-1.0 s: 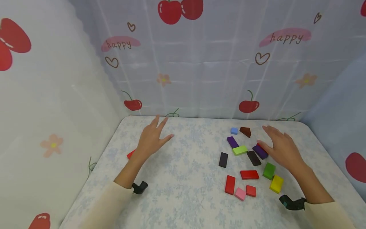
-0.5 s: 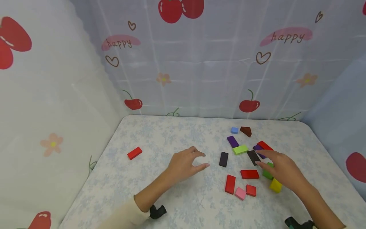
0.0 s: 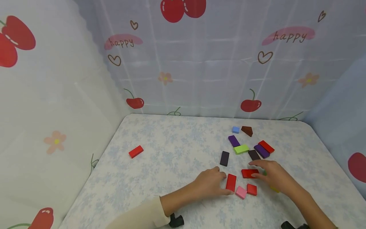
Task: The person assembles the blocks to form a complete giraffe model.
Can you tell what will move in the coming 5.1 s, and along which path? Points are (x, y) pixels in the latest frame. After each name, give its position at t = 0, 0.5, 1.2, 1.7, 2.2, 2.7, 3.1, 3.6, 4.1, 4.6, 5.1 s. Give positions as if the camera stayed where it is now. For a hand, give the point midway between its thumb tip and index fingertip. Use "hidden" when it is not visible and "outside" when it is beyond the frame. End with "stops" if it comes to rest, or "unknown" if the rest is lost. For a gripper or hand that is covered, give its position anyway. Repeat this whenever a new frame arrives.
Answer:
red rectangular block: (231, 183) (232, 182) (225, 181) (198, 173) (182, 163) (177, 162) stops
red rectangular block: (249, 174) (250, 173) (248, 171) (238, 170) (215, 169) (196, 174) (188, 173) (183, 173) (183, 172) (176, 170) (174, 169)
left hand: (230, 187) (231, 184) (220, 183) (195, 175) (179, 165) (174, 161) stops
right hand: (252, 172) (252, 175) (251, 174) (241, 172) (219, 172) (199, 175) (191, 174) (186, 175) (188, 175) (182, 174) (180, 172)

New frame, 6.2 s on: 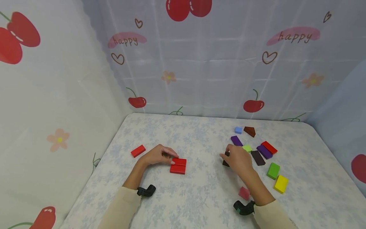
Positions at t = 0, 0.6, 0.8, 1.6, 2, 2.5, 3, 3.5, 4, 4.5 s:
black rectangular block: (226, 160) (221, 157) (219, 158) (199, 163) (193, 164) stops
right hand: (225, 156) (224, 160) (222, 161) (203, 165) (198, 166) (197, 166) (197, 166) (197, 166) (207, 159) (245, 157)

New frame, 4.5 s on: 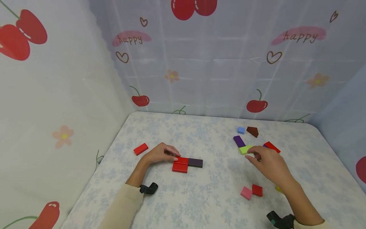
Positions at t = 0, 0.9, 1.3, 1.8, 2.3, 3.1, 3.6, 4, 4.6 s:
green rectangular block: (276, 170) (276, 169) (275, 168) (277, 168) (257, 162) (207, 172) (199, 174) (199, 173) (194, 170)
right hand: (248, 157) (276, 173) (277, 172) (280, 170) (259, 168) (211, 175) (203, 177) (204, 178) (199, 173)

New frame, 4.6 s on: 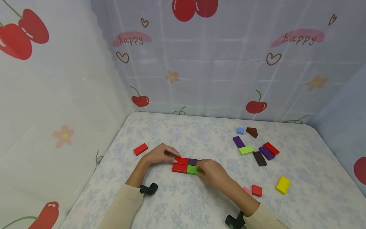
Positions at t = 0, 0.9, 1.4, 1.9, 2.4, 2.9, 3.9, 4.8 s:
yellow rectangular block: (283, 185) (283, 185) (283, 185) (283, 185) (283, 185) (284, 184) (240, 178) (195, 194)
right hand: (199, 174) (212, 173) (245, 170) (274, 179) (280, 188) (282, 186) (239, 180) (195, 195)

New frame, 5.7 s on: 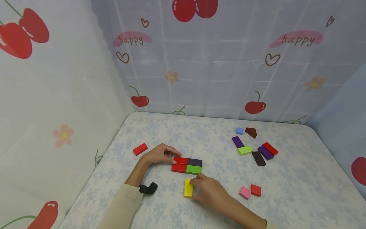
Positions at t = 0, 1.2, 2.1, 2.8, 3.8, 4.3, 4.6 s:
yellow rectangular block: (188, 188) (174, 180) stops
right hand: (192, 193) (177, 183) (176, 182) (211, 176) (257, 163) stops

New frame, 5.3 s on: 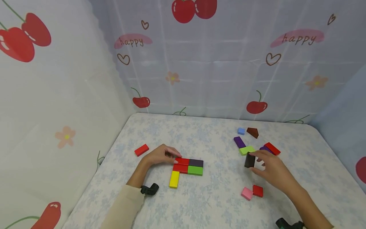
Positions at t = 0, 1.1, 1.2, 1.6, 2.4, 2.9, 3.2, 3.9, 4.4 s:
dark brown rectangular block: (250, 160) (214, 182) (212, 183) (203, 190) (201, 189) (198, 185) stops
right hand: (252, 163) (215, 184) (213, 186) (204, 193) (203, 194) (201, 190) (201, 188) (202, 185) (226, 179)

